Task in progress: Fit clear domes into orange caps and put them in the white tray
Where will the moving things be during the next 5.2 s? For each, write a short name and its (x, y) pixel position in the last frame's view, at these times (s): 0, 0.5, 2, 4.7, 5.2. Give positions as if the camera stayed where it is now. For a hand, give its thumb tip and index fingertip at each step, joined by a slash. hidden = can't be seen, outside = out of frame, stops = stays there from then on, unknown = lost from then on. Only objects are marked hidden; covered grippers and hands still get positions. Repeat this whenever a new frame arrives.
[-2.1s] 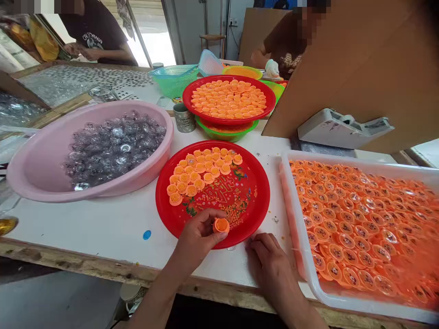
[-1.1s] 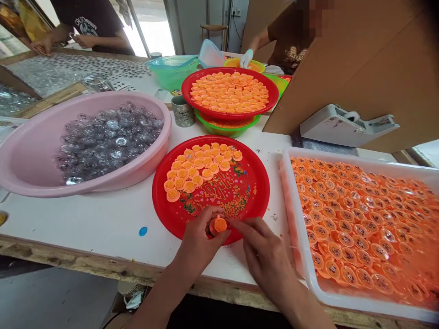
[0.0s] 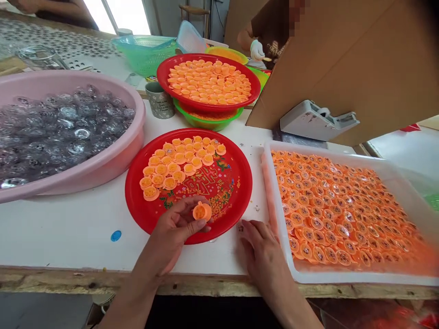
orange cap: (202, 212) (206, 226) (230, 240) hidden hidden
orange cap: (221, 149) (221, 149) (221, 149) (221, 149) (220, 164)
clear plastic dome: (241, 228) (242, 242) (233, 240) hidden hidden
left hand: (206, 215)/(203, 200) (213, 232)/(211, 213) (237, 248)/(243, 229) (210, 168)/(211, 166) unknown
right hand: (249, 239)/(237, 226) (237, 243)/(236, 235) (233, 240)/(235, 233) unknown

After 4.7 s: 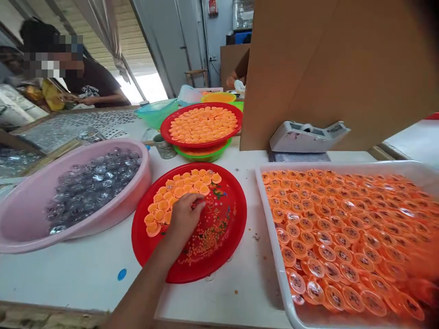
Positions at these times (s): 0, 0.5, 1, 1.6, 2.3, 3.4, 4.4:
orange cap: (216, 178) (216, 194) (216, 212) (196, 251) (185, 247) (206, 260) (216, 279)
clear plastic dome: hidden hidden hidden hidden hidden (228, 273) (218, 278)

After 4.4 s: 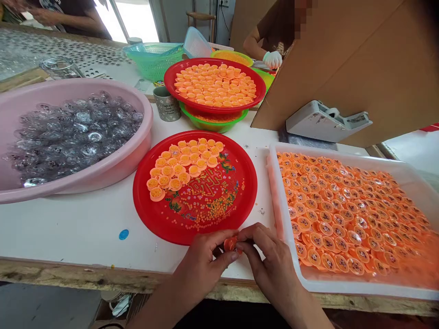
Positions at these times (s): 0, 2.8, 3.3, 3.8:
orange cap: (157, 194) (157, 194) (164, 196) (195, 215)
left hand: (242, 252)/(245, 247) (161, 195)/(156, 184) (166, 193)/(167, 192) (193, 216)/(198, 210)

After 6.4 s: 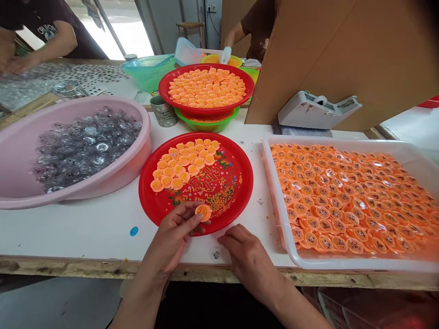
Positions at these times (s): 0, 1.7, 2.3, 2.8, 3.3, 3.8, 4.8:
orange cap: (203, 213) (221, 219) (225, 216) (229, 214) (228, 221) (237, 225) (238, 225)
clear plastic dome: (216, 254) hidden hidden hidden (239, 229) (240, 226) (241, 224)
left hand: (205, 211)/(203, 204) (226, 219)/(222, 214) unknown
right hand: (231, 243)/(218, 248) (234, 234)/(229, 233) unknown

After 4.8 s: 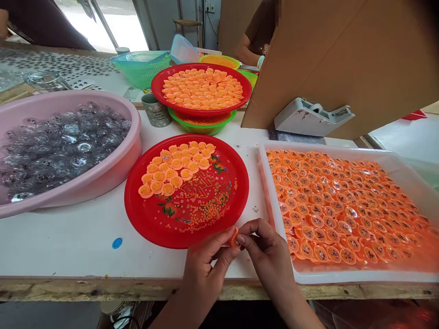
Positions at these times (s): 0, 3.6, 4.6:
orange cap: (204, 164) (204, 164) (223, 194)
left hand: (238, 244)/(238, 229) (215, 203)/(222, 186) (218, 198)/(225, 191)
right hand: (238, 234)/(240, 238) (266, 231)/(258, 216) (252, 217)/(251, 221)

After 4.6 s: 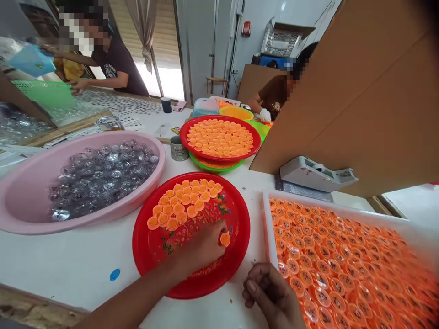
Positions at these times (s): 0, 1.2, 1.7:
orange cap: (225, 239) (237, 266) (215, 260)
left hand: (220, 244)/(227, 238) (240, 279)/(239, 260) (220, 269)/(220, 252)
right hand: (249, 278)/(249, 281) (249, 266)/(245, 264) (230, 268)/(226, 258)

